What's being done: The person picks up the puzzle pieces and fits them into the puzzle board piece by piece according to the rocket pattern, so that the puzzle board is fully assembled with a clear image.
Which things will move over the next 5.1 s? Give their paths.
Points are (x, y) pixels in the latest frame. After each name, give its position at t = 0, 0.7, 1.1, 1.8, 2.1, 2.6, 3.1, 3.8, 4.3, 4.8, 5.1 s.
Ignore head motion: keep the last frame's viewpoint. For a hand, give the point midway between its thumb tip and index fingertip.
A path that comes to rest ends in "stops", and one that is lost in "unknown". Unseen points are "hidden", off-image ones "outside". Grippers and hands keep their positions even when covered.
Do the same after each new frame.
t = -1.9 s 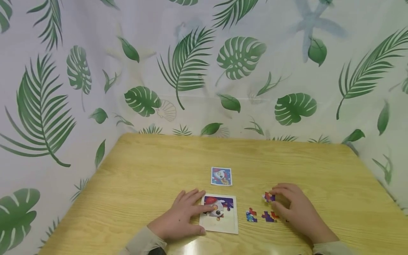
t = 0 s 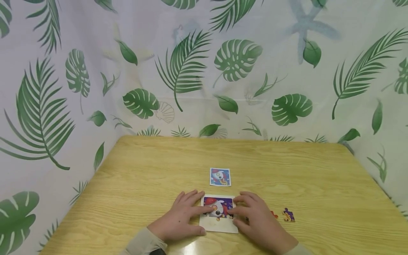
blue and red corner puzzle piece: (251, 215) (251, 215) (251, 215) (251, 215) (251, 215) (251, 215) (251, 215) (248, 217) (247, 217) (240, 214) (227, 221)
right hand: (233, 209) (231, 208) (232, 208) (254, 204) (263, 207) (257, 209) (255, 208) (253, 210) (253, 211) (246, 208) (235, 214)

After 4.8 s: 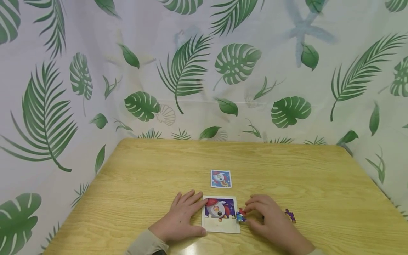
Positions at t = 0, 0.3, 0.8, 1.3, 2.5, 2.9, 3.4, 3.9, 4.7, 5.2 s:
blue and red corner puzzle piece: (241, 216) (228, 222) (211, 224) stops
right hand: (247, 210) (237, 215) (221, 216) (220, 216) (227, 211) (241, 204) (268, 202) (271, 208) (272, 210) (274, 211)

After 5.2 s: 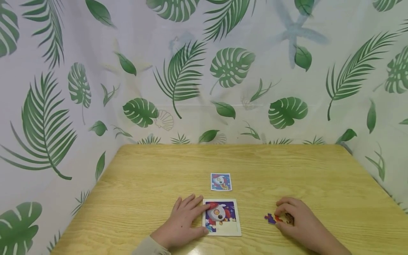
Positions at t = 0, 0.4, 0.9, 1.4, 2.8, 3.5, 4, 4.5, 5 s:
purple and orange-red puzzle piece: (273, 219) (270, 218) (248, 223) (231, 225) (221, 228) (218, 228) stops
left hand: (216, 208) (216, 209) (216, 209) (216, 209) (221, 220) (219, 221) (219, 219) stops
right hand: (275, 212) (270, 212) (252, 216) (237, 219) (228, 220) (229, 220) (231, 217) (262, 202) (287, 205)

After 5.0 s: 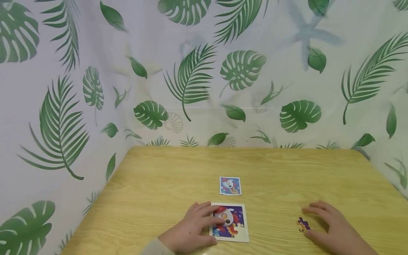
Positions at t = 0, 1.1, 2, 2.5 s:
purple and yellow corner puzzle piece: (303, 225) (288, 223) (241, 230) (239, 229)
left hand: (227, 222) (229, 221) (230, 222) (238, 229)
right hand: (300, 212) (287, 214) (249, 223) (246, 223)

